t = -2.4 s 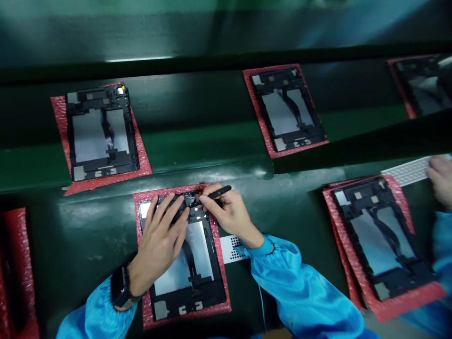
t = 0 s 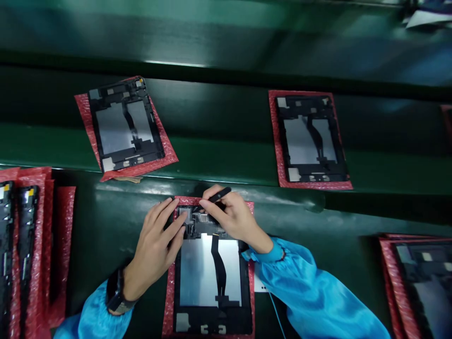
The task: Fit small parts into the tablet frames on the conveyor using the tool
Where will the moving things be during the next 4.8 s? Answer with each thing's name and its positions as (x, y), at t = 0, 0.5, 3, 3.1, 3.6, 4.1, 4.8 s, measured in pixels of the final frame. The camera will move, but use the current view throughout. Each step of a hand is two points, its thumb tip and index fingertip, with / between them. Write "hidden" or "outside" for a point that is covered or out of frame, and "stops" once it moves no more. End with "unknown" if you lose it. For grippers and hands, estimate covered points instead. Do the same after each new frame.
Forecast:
black tweezers: (218, 196) (219, 197) hidden hidden hidden outside (296, 335)
tablet frame on red bubble wrap: (210, 269) (210, 269) (157, 287) (162, 288) (162, 284) (159, 278) (161, 286)
tablet frame on red bubble wrap: (125, 126) (125, 126) hidden (104, 119) (92, 117) stops
left hand: (179, 229)/(191, 213) (182, 229)/(196, 212) outside/(84, 308) outside/(97, 296) outside/(119, 283) (102, 332)/(106, 284) (123, 327)/(127, 293)

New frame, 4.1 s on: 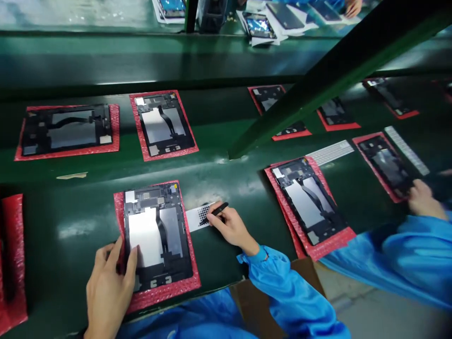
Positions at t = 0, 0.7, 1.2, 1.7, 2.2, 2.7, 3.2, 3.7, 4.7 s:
black tweezers: (218, 210) (221, 204) (202, 178) (203, 178) (206, 178) (239, 175) (244, 196) (241, 188) (226, 179)
tablet frame on red bubble wrap: (157, 239) (160, 238) (176, 235) stops
left hand: (132, 249)/(123, 235) (145, 232)/(142, 218) (175, 214)/(179, 201) (180, 206)/(186, 192) (185, 205)/(188, 191) (187, 203)/(191, 189) (194, 208)/(201, 193) (195, 210)/(200, 199) (205, 206)/(209, 193)
right hand: (207, 215)/(209, 218) (210, 208)/(214, 214) (193, 184)/(195, 186) (193, 181)/(193, 184) (197, 181)/(196, 183) (223, 179)/(223, 182) (236, 199)/(235, 202) (229, 190)/(230, 193) (220, 181)/(222, 185)

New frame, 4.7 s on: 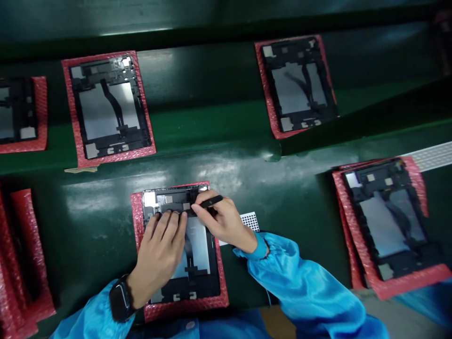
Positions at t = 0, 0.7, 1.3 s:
black tweezers: (209, 202) (274, 226) (267, 193)
left hand: (180, 232)/(187, 215) (183, 231)/(195, 214) (175, 222)/(178, 204)
right hand: (198, 205)/(200, 212) (259, 231)/(261, 237) (242, 205)/(241, 210)

